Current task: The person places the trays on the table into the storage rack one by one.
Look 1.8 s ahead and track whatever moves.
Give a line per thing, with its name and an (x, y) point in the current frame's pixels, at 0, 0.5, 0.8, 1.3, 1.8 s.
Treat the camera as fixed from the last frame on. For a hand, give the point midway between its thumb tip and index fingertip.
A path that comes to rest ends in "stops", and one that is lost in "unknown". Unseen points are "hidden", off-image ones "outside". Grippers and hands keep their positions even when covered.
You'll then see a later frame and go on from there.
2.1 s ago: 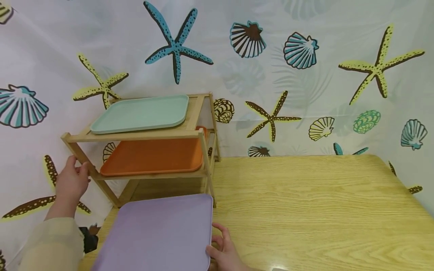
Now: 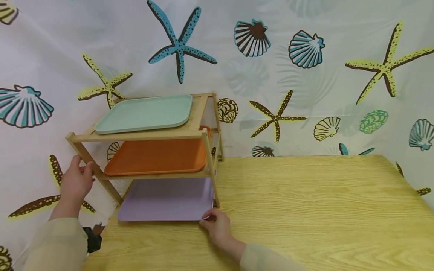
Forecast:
right hand: (192, 212) (190, 201) (190, 197) (189, 195) (209, 194)

